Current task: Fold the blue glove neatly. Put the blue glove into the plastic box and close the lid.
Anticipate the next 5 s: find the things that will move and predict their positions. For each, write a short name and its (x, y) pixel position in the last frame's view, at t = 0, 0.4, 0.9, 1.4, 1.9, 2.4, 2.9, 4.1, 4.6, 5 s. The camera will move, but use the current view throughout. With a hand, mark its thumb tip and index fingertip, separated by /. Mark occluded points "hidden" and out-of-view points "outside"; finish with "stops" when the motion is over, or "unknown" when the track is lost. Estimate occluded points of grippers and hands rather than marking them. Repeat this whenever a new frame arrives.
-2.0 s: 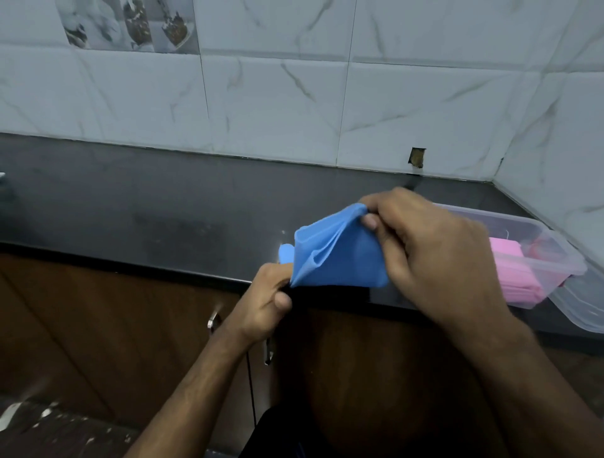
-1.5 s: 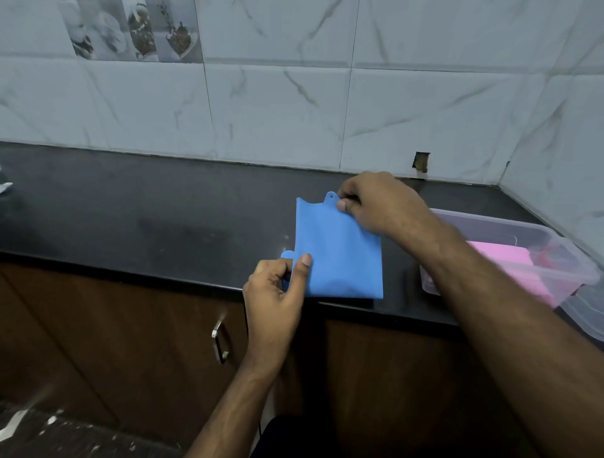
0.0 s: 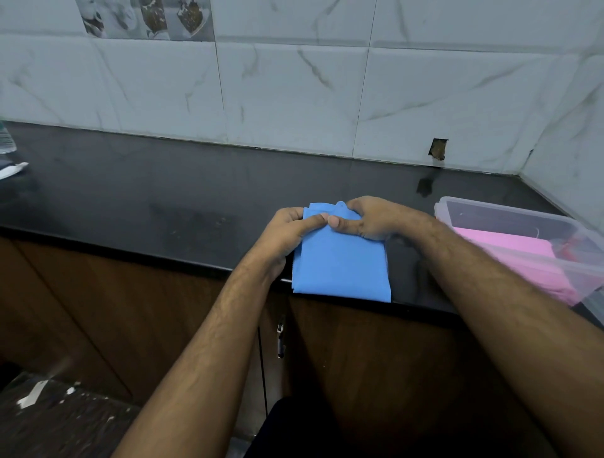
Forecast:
blue rubber glove: (342, 257) (337, 264) (343, 255) (448, 157) (512, 198) (525, 215) (511, 226) (508, 238) (502, 242) (516, 245)
left hand: (331, 215)/(332, 223) (328, 219)/(330, 229) (301, 185)/(333, 207) (366, 191)/(412, 223) (448, 198)/(437, 180) (505, 234)/(489, 210) (470, 181)/(478, 190) (469, 196)/(478, 191) (473, 198)/(479, 192) (496, 203)/(490, 206)
right hand: (324, 219)/(341, 232) (321, 230)/(327, 241) (325, 213)/(334, 215) (462, 103)/(479, 117) (554, 170)/(548, 178) (562, 202)/(552, 195) (569, 205)/(558, 183) (539, 190)/(554, 172) (513, 208)/(521, 224) (511, 198)/(525, 204)

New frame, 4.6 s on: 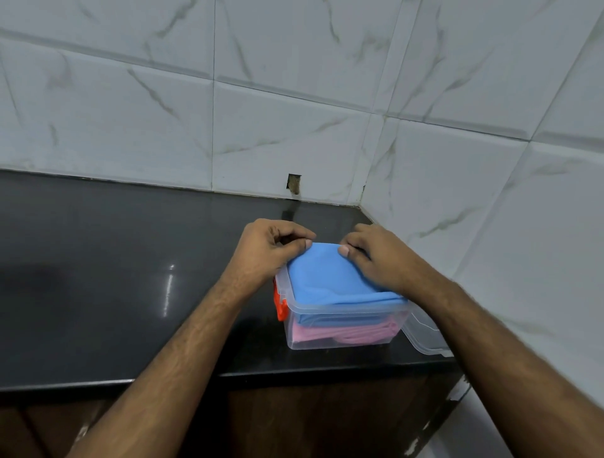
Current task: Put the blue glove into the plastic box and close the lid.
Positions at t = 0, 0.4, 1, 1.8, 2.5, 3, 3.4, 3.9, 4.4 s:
blue rubber glove: (335, 281) (345, 284) (348, 289) (347, 283) (348, 283) (345, 285) (339, 285) (343, 287) (361, 299)
left hand: (307, 241)/(312, 234) (322, 247)/(319, 250) (307, 244)/(313, 268) (332, 298)/(322, 256) (324, 309)/(320, 253) (327, 314)/(321, 254) (316, 312)/(318, 258) (319, 310)/(313, 265) (394, 270)/(378, 259)
right hand: (341, 248)/(348, 261) (340, 237)/(351, 242) (340, 250)/(356, 249) (370, 291)/(354, 252) (379, 295)/(358, 255) (382, 300)/(358, 258) (385, 301)/(358, 260) (385, 303)/(357, 263) (398, 276)/(386, 241)

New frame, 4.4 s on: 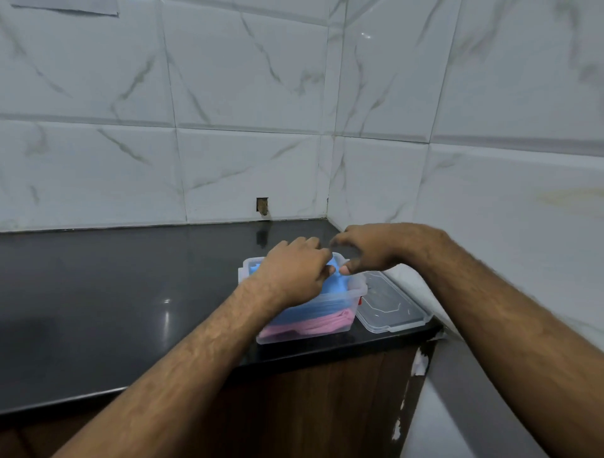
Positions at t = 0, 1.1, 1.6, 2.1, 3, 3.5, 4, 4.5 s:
blue rubber glove: (316, 295) (283, 283) (282, 280) (303, 286) stops
clear plastic lid: (387, 303) (381, 295) (376, 252) (336, 199) (301, 267) (301, 272) stops
left hand: (332, 263)/(323, 258) (379, 272)/(371, 269) (362, 266)/(357, 242) (320, 206)/(299, 211) (246, 264)/(239, 265) (245, 275)/(246, 275) (246, 271)/(248, 282) (248, 275)/(244, 292)
right hand: (339, 269)/(331, 241) (400, 326)/(406, 318) (390, 254)/(401, 256) (380, 195)/(388, 199) (363, 251)/(360, 268) (351, 249)/(355, 268) (353, 274)/(346, 262) (356, 263)/(352, 272)

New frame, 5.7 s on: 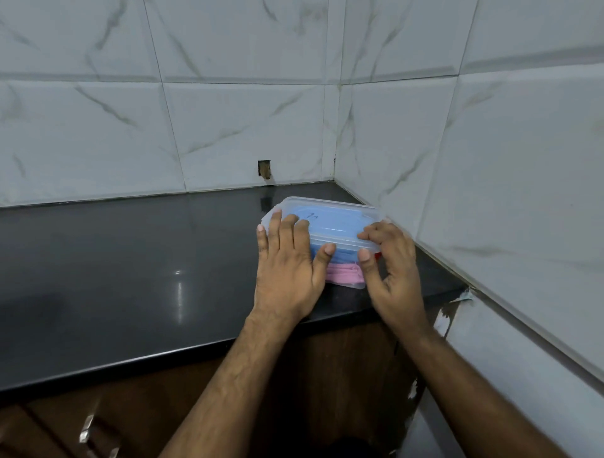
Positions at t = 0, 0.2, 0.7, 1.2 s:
blue rubber glove: (330, 229) (349, 228) (373, 218) (377, 219)
clear plastic box with red latches: (330, 251) (347, 248) (371, 237) (374, 236)
clear plastic lid: (328, 220) (349, 217) (375, 212) (377, 212)
left hand: (327, 241)/(305, 225) (331, 230)/(318, 208) (345, 221)/(337, 197) (344, 227)/(326, 203)
right hand: (365, 245)/(361, 236) (364, 258)/(366, 236) (363, 261)/(364, 226) (360, 262)/(367, 221)

